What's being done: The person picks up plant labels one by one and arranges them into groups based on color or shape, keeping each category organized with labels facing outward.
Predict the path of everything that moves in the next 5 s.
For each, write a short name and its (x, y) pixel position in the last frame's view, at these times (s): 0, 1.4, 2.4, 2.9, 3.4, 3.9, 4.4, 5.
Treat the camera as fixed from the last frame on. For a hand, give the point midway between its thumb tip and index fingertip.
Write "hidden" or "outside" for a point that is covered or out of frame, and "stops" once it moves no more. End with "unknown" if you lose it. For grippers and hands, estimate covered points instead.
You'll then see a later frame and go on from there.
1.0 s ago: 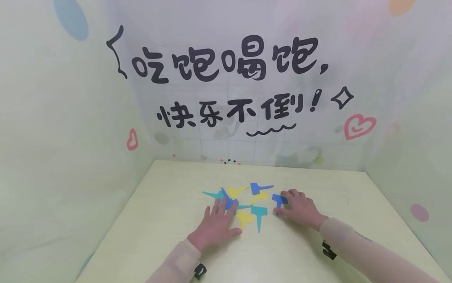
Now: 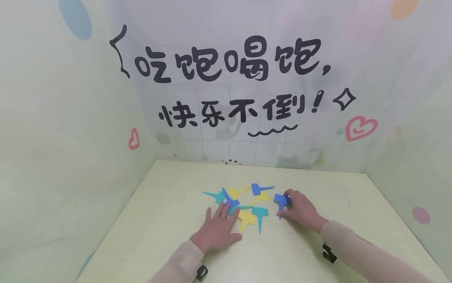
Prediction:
blue T-shaped plant label: (282, 202) (273, 201) (226, 208) (191, 215) (176, 223) stops
right hand: (274, 204) (271, 200) (223, 206) (189, 211) (173, 219) (172, 222) (182, 213) (211, 204)

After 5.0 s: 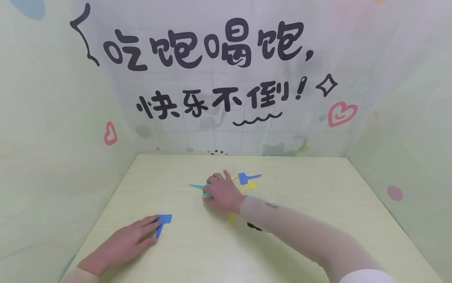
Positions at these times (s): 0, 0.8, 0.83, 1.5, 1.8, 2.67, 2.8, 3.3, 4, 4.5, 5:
right hand: (199, 196) (234, 179) (234, 179) (238, 180) (239, 177) (240, 179) (242, 177) (240, 180) (244, 178) (248, 180) (243, 177)

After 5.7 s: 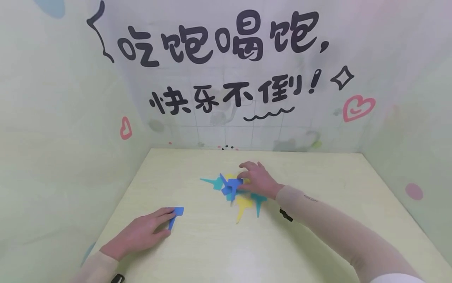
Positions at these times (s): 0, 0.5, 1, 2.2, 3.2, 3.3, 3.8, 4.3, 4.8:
blue T-shaped plant label: (234, 186) (218, 198) (205, 207) (194, 215) stops
blue T-shaped plant label: (227, 188) (227, 188) (227, 188) (227, 188) (227, 188) (227, 188) (227, 188) (227, 181) (230, 179)
left hand: (167, 221) (168, 221) (168, 221) (169, 219) (172, 215) (174, 215) (186, 220) stops
right hand: (231, 185) (215, 195) (201, 204) (191, 212) (193, 204) (198, 198) (218, 189) (219, 191) (224, 192)

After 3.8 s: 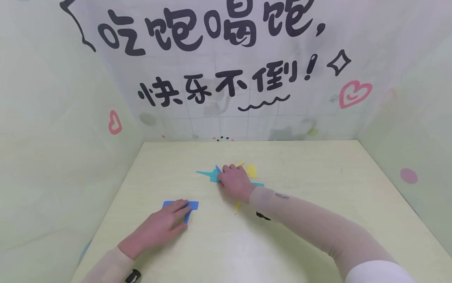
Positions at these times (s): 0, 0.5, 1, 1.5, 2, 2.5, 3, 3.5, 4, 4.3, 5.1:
blue T-shaped plant label: (220, 172) (221, 178) (224, 177) (225, 181) (224, 183) (225, 185) (226, 187) (227, 184) (226, 184) (228, 185) (228, 189)
yellow T-shaped plant label: (251, 171) (251, 171) (251, 171) (251, 171) (247, 167) (241, 166) (234, 165) stops
right hand: (214, 182) (215, 183) (220, 184) (224, 186) (223, 186) (221, 184) (222, 184) (220, 184) (221, 185) (223, 184) (225, 186)

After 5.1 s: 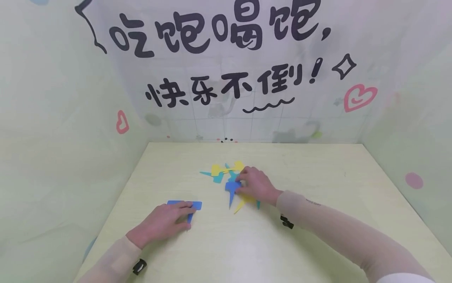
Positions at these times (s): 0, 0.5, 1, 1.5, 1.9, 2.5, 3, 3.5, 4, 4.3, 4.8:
blue T-shaped plant label: (232, 189) (224, 197) (216, 205) stops
left hand: (187, 217) (187, 215) (188, 214) (188, 214) (188, 214) (188, 214) (188, 214) (199, 213) (207, 215) stops
right hand: (228, 187) (221, 194) (212, 201) (208, 205) (207, 206) (207, 206) (207, 204) (219, 197) (232, 195) (236, 198) (232, 203)

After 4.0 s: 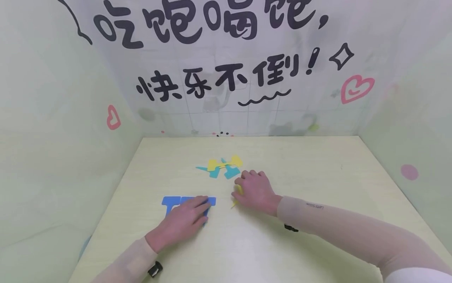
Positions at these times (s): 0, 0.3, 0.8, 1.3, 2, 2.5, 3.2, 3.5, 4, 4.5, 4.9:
yellow T-shaped plant label: (239, 193) (240, 192) (238, 195) (239, 194) (238, 192) (239, 195) (230, 199) (226, 202) stops
right hand: (229, 189) (233, 193) (228, 198) (229, 196) (231, 193) (234, 193) (225, 196) (222, 199) (221, 202) (220, 202) (220, 192)

